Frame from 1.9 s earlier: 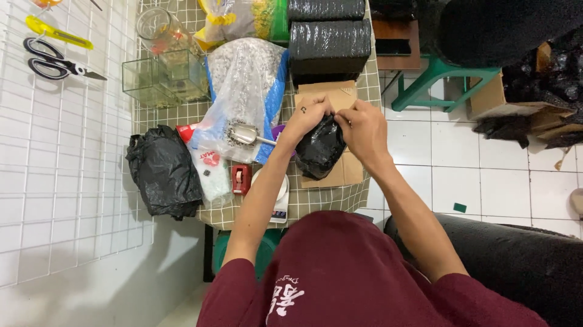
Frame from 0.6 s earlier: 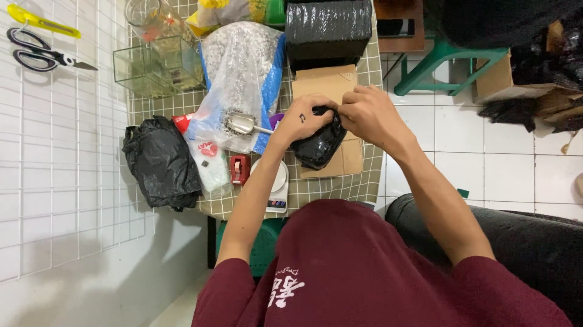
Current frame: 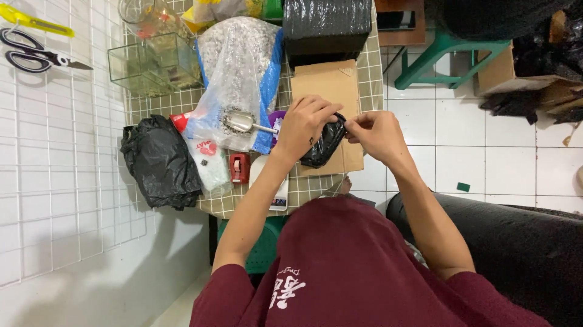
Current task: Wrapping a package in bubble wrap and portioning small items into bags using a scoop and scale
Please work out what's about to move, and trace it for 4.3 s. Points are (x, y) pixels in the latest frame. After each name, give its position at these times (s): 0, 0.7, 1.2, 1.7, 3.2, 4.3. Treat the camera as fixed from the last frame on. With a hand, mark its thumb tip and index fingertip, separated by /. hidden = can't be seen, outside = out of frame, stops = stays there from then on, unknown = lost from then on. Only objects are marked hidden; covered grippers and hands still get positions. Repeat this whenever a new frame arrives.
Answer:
black plastic-wrapped package: (322, 142) (326, 138) (326, 139) (327, 136) (334, 136) (334, 135)
left hand: (333, 114)/(337, 111) (332, 115)/(334, 117) (328, 115)/(333, 117) (331, 114)/(336, 114) (340, 128)/(336, 116) (346, 134)/(338, 109)
right hand: (347, 125)/(349, 126) (347, 120)/(342, 124) (348, 128)/(348, 135) (346, 128)/(343, 130) (350, 118)/(350, 114) (347, 123)/(346, 116)

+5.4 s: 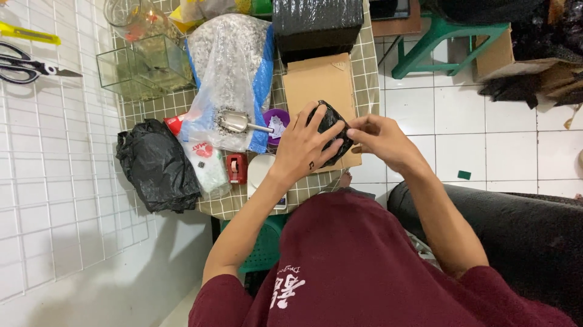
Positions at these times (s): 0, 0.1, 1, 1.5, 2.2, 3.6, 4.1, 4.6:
left hand: (342, 139)/(339, 123) (344, 139)/(340, 124) (342, 143)/(348, 118) (343, 138)/(349, 122) (344, 147)/(345, 126) (341, 141)/(343, 123) (338, 149)/(343, 124) (334, 153)/(343, 118)
right hand: (348, 134)/(349, 127) (352, 133)/(355, 134) (351, 141)/(362, 144) (352, 140)/(350, 150) (350, 146)/(353, 151) (350, 145)/(341, 150) (343, 147)/(342, 148) (335, 152)/(342, 128)

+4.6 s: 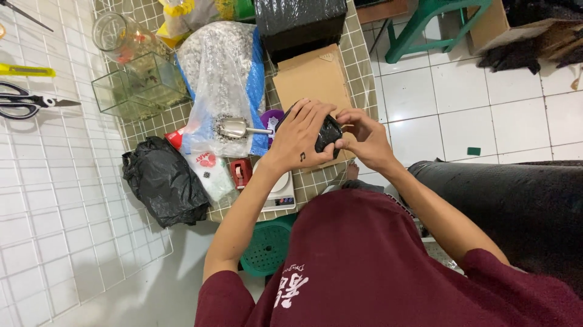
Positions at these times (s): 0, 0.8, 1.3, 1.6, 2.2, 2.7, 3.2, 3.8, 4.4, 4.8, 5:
black plastic-wrapped package: (322, 132) (313, 134) (315, 131) (314, 131) (316, 131) (317, 129) (306, 116) (299, 89) (309, 79) (342, 121) (364, 156)
left hand: (333, 145)/(336, 109) (308, 118)/(304, 98) (289, 119)/(292, 107) (284, 120)/(295, 108) (288, 123)/(291, 108) (344, 175)/(276, 128) (318, 143)/(283, 108) (328, 105)/(332, 72) (338, 89)/(378, 76) (348, 115)/(391, 125) (366, 146)/(401, 166)
right hand: (333, 144)/(338, 119) (335, 143)/(340, 128) (334, 119)/(334, 102) (335, 115)/(326, 101) (335, 112)/(327, 101) (373, 103)/(347, 106) (383, 112)/(368, 114) (391, 109)/(378, 85) (384, 123)/(387, 100) (462, 112)/(448, 87) (444, 182)/(443, 75)

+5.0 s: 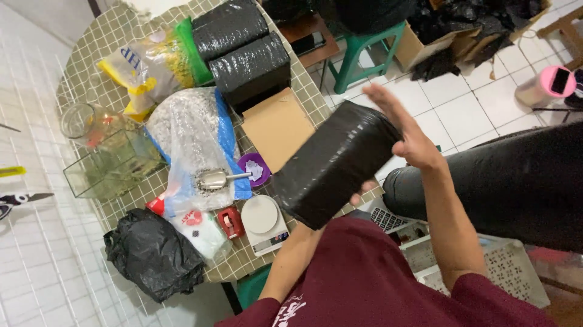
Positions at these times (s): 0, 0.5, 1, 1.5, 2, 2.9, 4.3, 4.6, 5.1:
black plastic-wrapped package: (333, 164) (326, 144) (294, 21) outside outside outside hidden hidden hidden
flattened cardboard sheets: (278, 129) (278, 129) (278, 129) (278, 129) (278, 129) (278, 129) (278, 129) (282, 145) (287, 138)
left hand: (333, 157)/(367, 164) (328, 161)/(349, 164) (254, 49)/(246, 45) outside (171, 8)/(180, 19) (174, 18)/(185, 23) (221, 223)/(219, 221) (280, 185)/(269, 186) (289, 177)/(283, 175)
right hand: (402, 164)/(374, 84) (376, 127)/(356, 107) (344, 40)/(341, 29) outside outside outside (352, 144)/(354, 145) (304, 137)/(309, 124) (308, 137)/(312, 135)

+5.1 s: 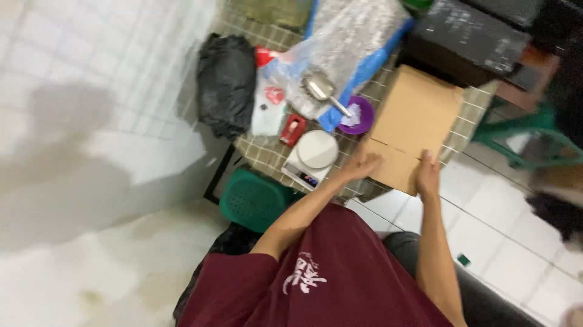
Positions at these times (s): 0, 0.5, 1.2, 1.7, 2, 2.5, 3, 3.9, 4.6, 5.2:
flattened cardboard sheets: (412, 129) (413, 126) (405, 145) stops
left hand: (380, 158)/(373, 149) (324, 150)/(321, 140) (276, 119)/(274, 111) (303, 82)/(299, 73) (295, 82)/(297, 72) (279, 101)/(280, 89) (274, 119)/(279, 109) (318, 195)/(326, 193) (250, 135)/(258, 128) (253, 122)/(256, 118)
right hand: (429, 148)/(429, 150) (420, 153)/(440, 145) (311, 167)/(325, 143) (308, 159)/(329, 138) (312, 160)/(333, 141) (329, 154)/(336, 143) (328, 156)/(329, 150) (345, 201)/(346, 196) (258, 144)/(263, 133) (265, 134)/(263, 126)

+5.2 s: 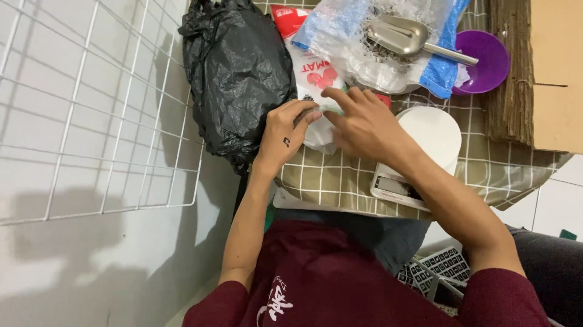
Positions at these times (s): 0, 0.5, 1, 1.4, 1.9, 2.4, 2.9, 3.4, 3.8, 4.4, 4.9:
clear plastic bag: hidden (322, 130) (354, 86) (412, 73) (447, 7) (421, 23) (433, 3) (417, 21) (454, 15) (463, 6) (448, 6)
left hand: (320, 110)/(319, 105) (318, 108)/(317, 105) (318, 108)/(317, 105) (328, 96)/(340, 85) outside outside/(342, 35) outside outside/(347, 30) (398, 15)/(393, 15) (385, 14)/(397, 8) (367, 2)/outside
right hand: (335, 131)/(330, 119) (325, 141)/(325, 137) (401, 63)/(376, 82) (532, 10)/(491, 25) (550, 1)/outside (506, 7)/(463, 35) (465, 15)/outside (528, 9)/(473, 45) (494, 18)/(485, 18) (507, 10)/(509, 4) (500, 7)/(493, 14)

